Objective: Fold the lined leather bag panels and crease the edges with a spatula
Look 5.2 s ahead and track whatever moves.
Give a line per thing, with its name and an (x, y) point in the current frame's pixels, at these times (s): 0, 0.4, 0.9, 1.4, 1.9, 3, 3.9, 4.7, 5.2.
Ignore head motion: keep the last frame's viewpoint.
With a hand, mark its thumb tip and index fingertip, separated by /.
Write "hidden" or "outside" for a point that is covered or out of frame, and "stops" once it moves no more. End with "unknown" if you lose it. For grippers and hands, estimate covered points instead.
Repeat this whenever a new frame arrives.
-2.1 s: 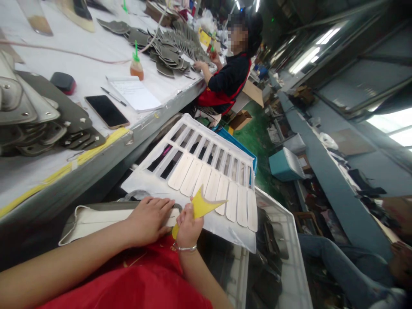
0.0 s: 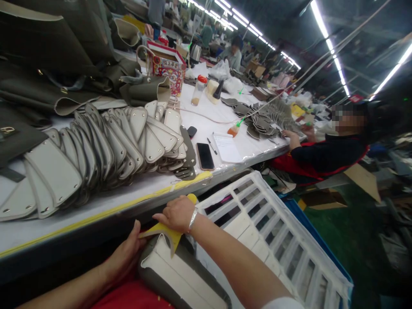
yellow plastic spatula: (170, 232) (169, 231) (169, 244) (175, 260) outside outside (107, 306) (138, 286) (134, 298)
olive leather bag with cream bottom: (180, 275) (183, 274) (183, 276) (185, 287) (173, 295) outside (180, 308) (198, 284) (199, 299)
left hand: (142, 221)/(169, 238) (148, 231)/(159, 236) (146, 246)/(151, 235) (162, 242)/(169, 231) (155, 244)/(167, 240) (159, 250)/(166, 243) (148, 232)/(168, 238) (175, 233)/(175, 232) (180, 249)/(173, 248)
right hand: (152, 218)/(166, 217) (142, 224)/(155, 222) (151, 225)/(161, 228) (168, 236)/(173, 239) (226, 296)/outside outside (120, 288)/(115, 291) (148, 279)/(135, 275) (135, 285)/(136, 275)

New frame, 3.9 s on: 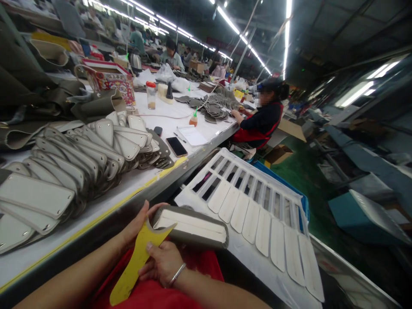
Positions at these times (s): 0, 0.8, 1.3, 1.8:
yellow plastic spatula: (140, 255) (159, 237) (159, 247) (161, 249)
olive leather bag with cream bottom: (190, 228) (199, 219) (202, 226) (198, 233)
left hand: (151, 201)/(168, 204) (172, 198)/(172, 202) (179, 206)/(175, 211) (172, 191)/(173, 198)
right hand: (145, 239)/(142, 249) (164, 226)/(153, 236) (156, 237)/(154, 238) (171, 233)/(163, 247)

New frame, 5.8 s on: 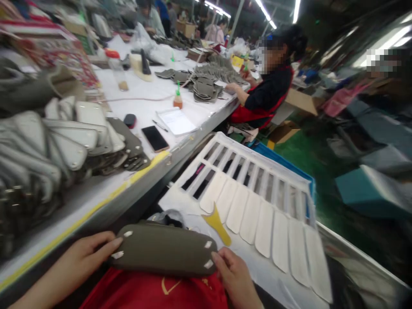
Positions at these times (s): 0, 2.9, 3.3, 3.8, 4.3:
olive oval leather base panel: (165, 250) (155, 254) (153, 249) (156, 248) (155, 253)

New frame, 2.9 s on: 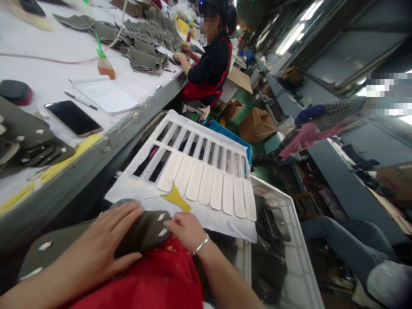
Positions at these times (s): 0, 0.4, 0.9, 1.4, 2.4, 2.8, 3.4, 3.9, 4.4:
olive oval leather base panel: (97, 243) (94, 240) (98, 237) (96, 242) (99, 239) (114, 237) (99, 238) stops
right hand: (165, 223)/(171, 231) (167, 222)/(172, 231) (167, 223)/(172, 229) (165, 223)/(172, 227) (166, 222)/(174, 227) (161, 219)/(166, 209) (148, 220)/(156, 209) (150, 220)/(157, 210) (153, 218)/(161, 205)

